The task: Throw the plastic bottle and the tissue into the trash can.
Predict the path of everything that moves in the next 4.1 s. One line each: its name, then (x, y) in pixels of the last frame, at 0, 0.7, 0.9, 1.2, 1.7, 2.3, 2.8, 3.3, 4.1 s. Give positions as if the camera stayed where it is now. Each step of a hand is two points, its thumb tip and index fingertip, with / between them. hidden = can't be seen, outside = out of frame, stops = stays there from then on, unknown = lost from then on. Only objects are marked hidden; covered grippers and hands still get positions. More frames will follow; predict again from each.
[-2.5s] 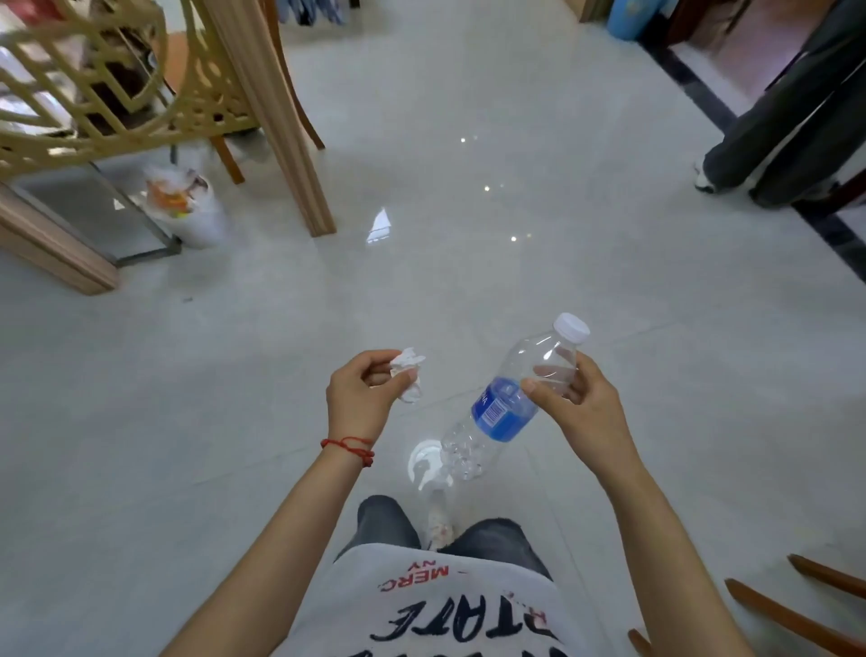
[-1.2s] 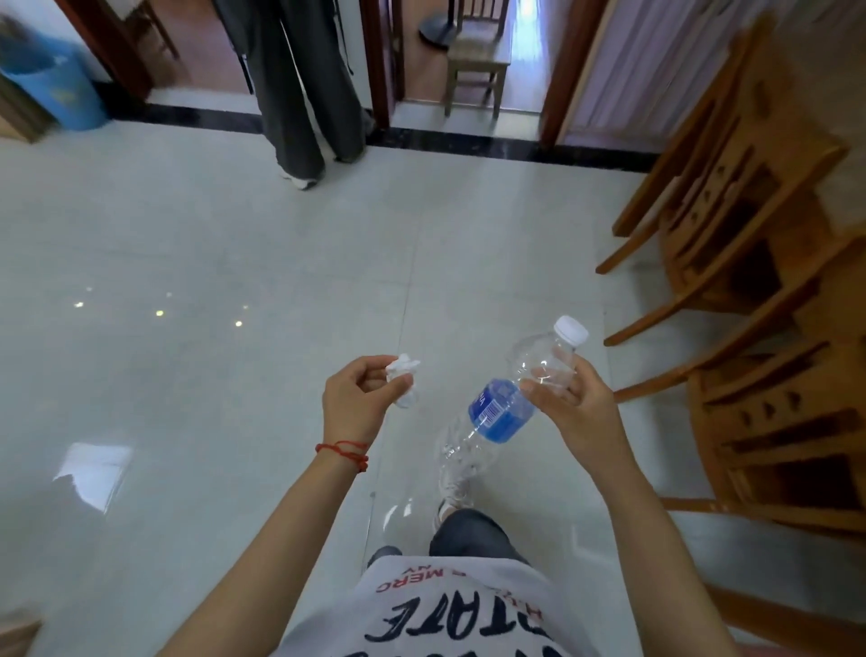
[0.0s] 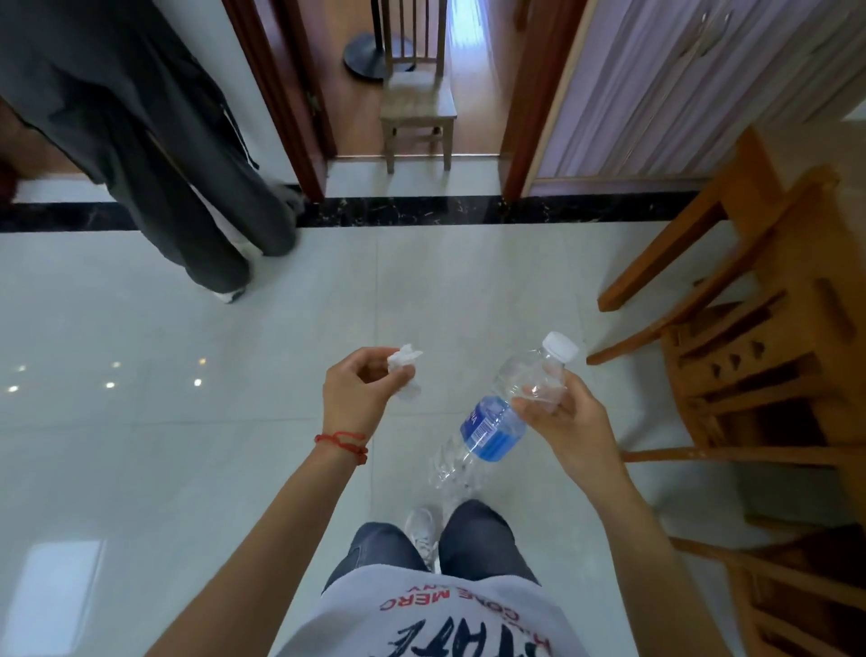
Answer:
clear plastic bottle with blue label: (499, 419) (532, 145) (534, 97) (543, 42) (582, 17) outside outside outside outside
crumpled white tissue: (403, 363) (453, 133) (464, 97) (472, 29) outside outside outside outside outside
left hand: (409, 367)/(403, 355) (455, 132)/(449, 124) (467, 94)/(461, 89) (477, 28)/(472, 23) outside outside outside outside outside
right hand: (514, 400)/(532, 367) (539, 109)/(555, 122) (548, 52)/(557, 84) (554, 11)/(568, 29) outside/(609, 4) outside outside outside outside

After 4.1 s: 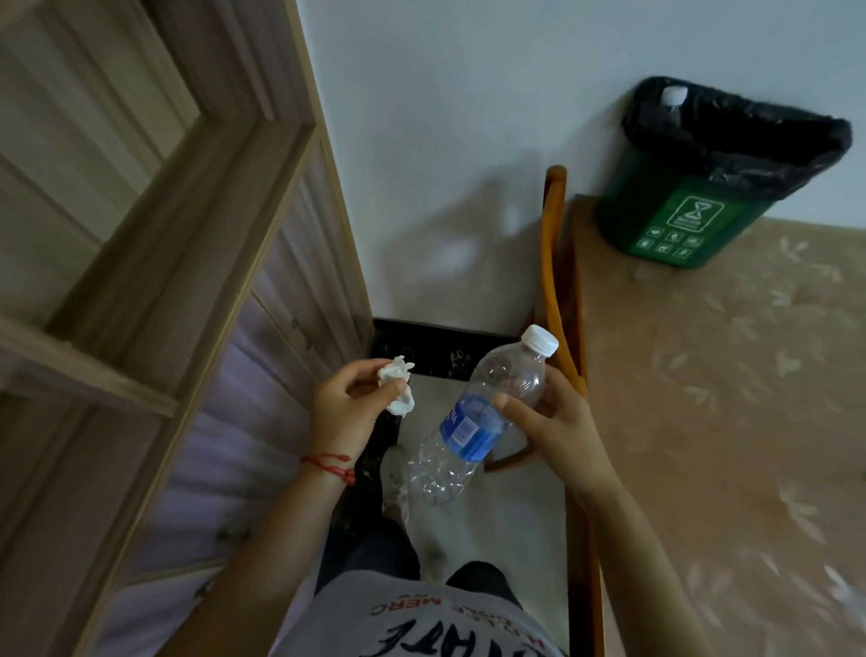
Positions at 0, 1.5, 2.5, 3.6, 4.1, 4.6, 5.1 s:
clear plastic bottle with blue label: (479, 419) (571, 203) (681, 185) (762, 159) (756, 152) stops
crumpled white tissue: (396, 383) (537, 131) (616, 126) (616, 142) (625, 135) (718, 93) hidden
left hand: (401, 382)/(397, 363) (539, 132)/(544, 115) (622, 124)/(628, 118) (622, 140)/(628, 133) (633, 134)/(638, 127) (729, 89)/(732, 82) (704, 94)/(710, 95)
right hand: (495, 394)/(506, 365) (610, 138)/(616, 136) (731, 114)/(744, 111) (774, 95)/(804, 117) (653, 181)/(693, 191) (631, 207)/(657, 222) (638, 210)/(664, 230)

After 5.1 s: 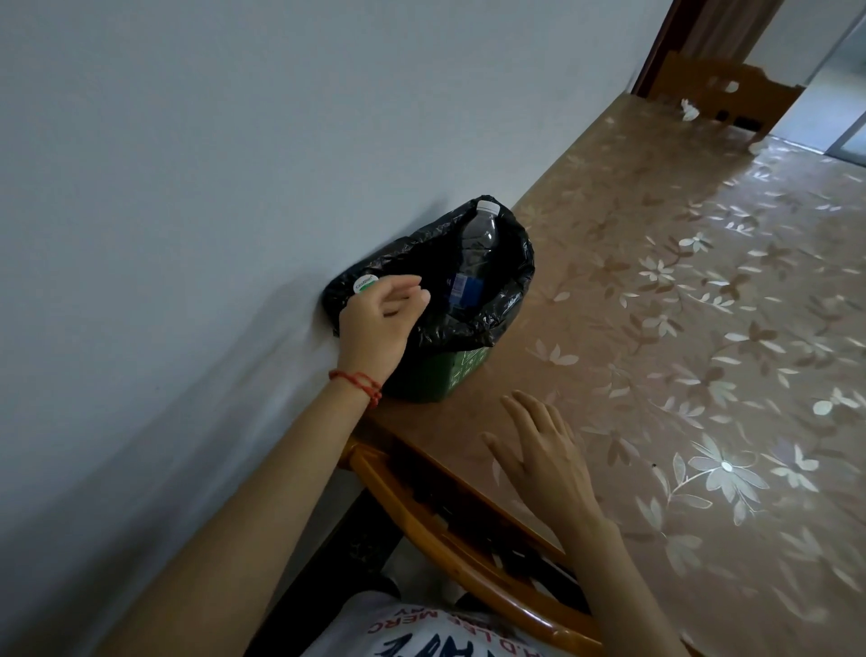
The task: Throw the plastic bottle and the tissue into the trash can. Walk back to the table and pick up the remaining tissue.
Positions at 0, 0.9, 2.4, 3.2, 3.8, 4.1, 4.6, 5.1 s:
left hand: (426, 292)/(422, 281) (518, 451)/(517, 400) outside outside outside unknown
right hand: (485, 430)/(501, 402) (628, 512)/(652, 493) outside outside unknown

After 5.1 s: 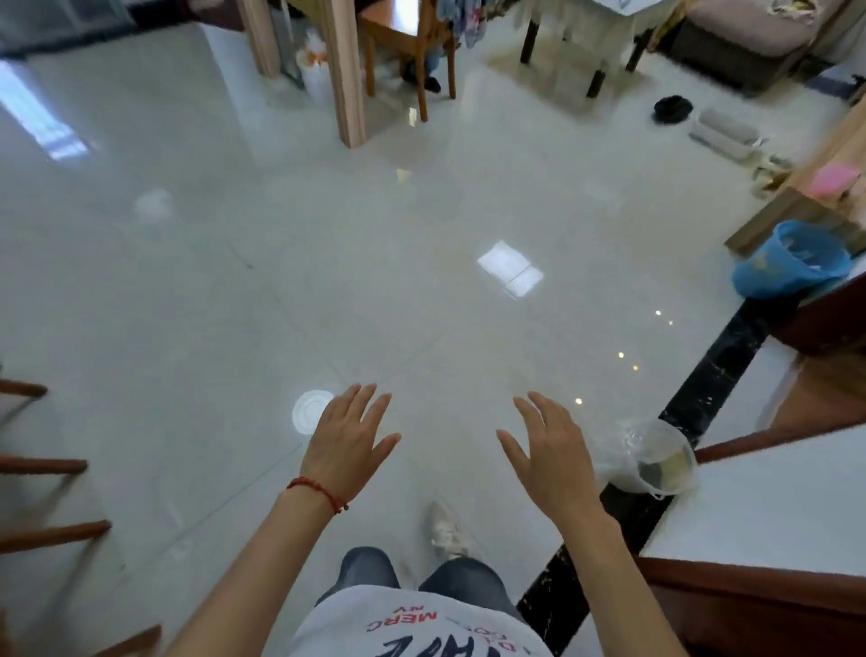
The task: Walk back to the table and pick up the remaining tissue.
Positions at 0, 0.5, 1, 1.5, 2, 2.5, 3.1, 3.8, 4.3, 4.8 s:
left hand: (397, 411)/(376, 417) (311, 377)/(291, 400) (192, 280)/(182, 306) (93, 170)/(89, 198) (23, 68)/(22, 99) outside outside outside outside outside
right hand: (501, 429)/(518, 407) (423, 335)/(423, 310) (292, 252)/(302, 243) (185, 153)/(201, 152) (114, 56)/(129, 57) (26, 3)/(47, 13) outside outside outside outside

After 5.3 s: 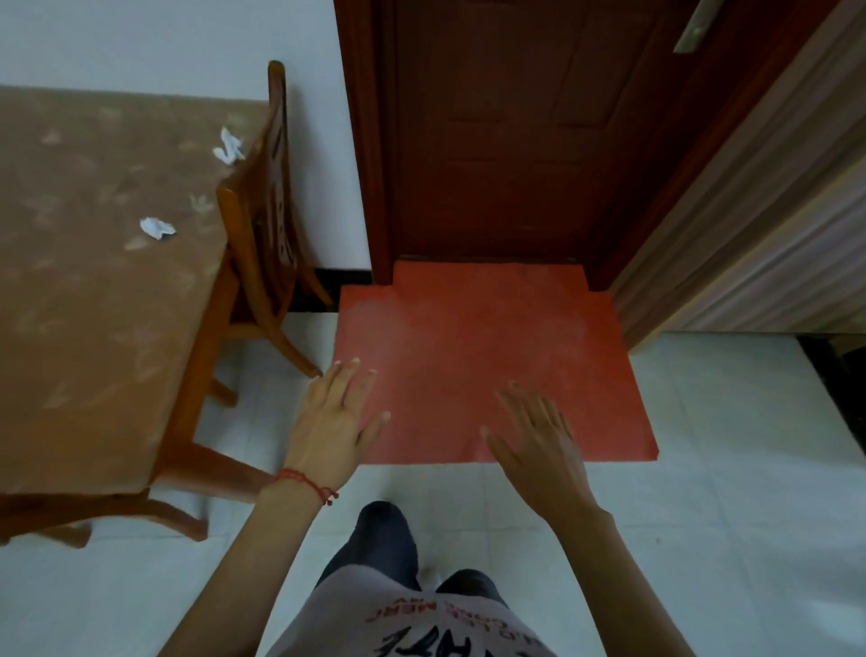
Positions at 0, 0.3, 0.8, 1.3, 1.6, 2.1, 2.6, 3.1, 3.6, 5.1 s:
small crumpled white tissue: (157, 228) (157, 228) (157, 228) (157, 228) (157, 228) (157, 228) (157, 228) (154, 224) (161, 220) (153, 188)
twisted white tissue: (229, 146) (229, 146) (229, 146) (229, 146) (229, 146) (229, 146) (229, 146) (229, 146) (229, 146) (186, 134)
left hand: (389, 396)/(365, 386) (387, 283)/(368, 288) (367, 155)/(352, 170) (337, 91)/(321, 113) (302, 81)/(285, 104) (212, 106)/(199, 139) (166, 169)/(147, 186) (163, 210)/(140, 226) (158, 208)/(162, 222) (148, 180)/(144, 179)
right hand: (488, 425)/(499, 401) (466, 296)/(478, 287) (425, 157)/(437, 159) (390, 93)/(394, 97) (350, 68)/(348, 72) (253, 76)/(244, 78) (200, 97)/(184, 88) (197, 102)/(181, 96) (199, 109)/(187, 106) (184, 140)/(173, 134)

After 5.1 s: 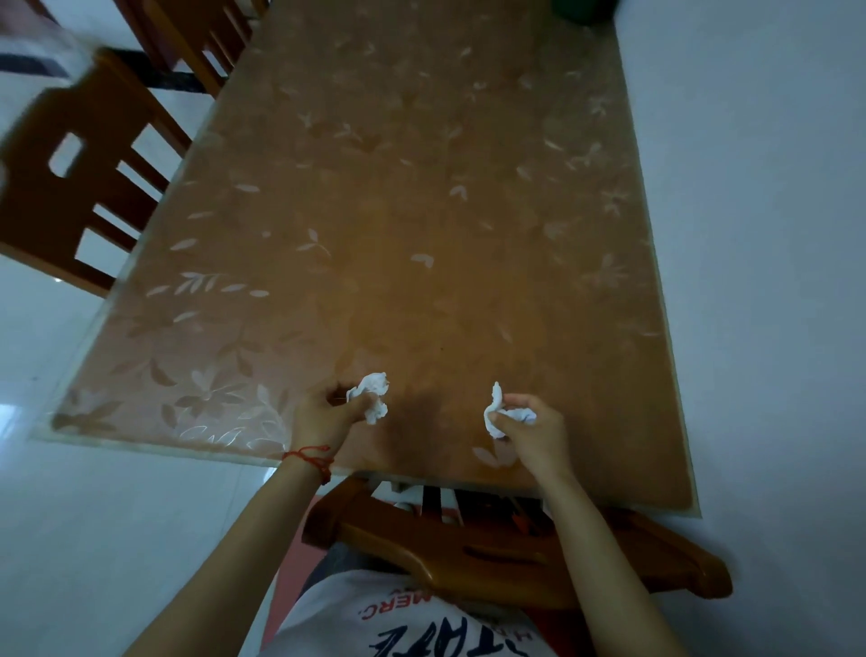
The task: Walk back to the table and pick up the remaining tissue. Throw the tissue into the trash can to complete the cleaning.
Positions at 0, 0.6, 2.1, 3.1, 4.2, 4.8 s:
small crumpled white tissue: (371, 396) (220, 472) outside outside outside outside
twisted white tissue: (505, 413) (383, 402) outside outside outside outside
left hand: (374, 392)/(372, 388) (222, 473)/(218, 462) outside outside outside outside
right hand: (489, 413)/(496, 397) (363, 413)/(366, 390) outside outside outside outside

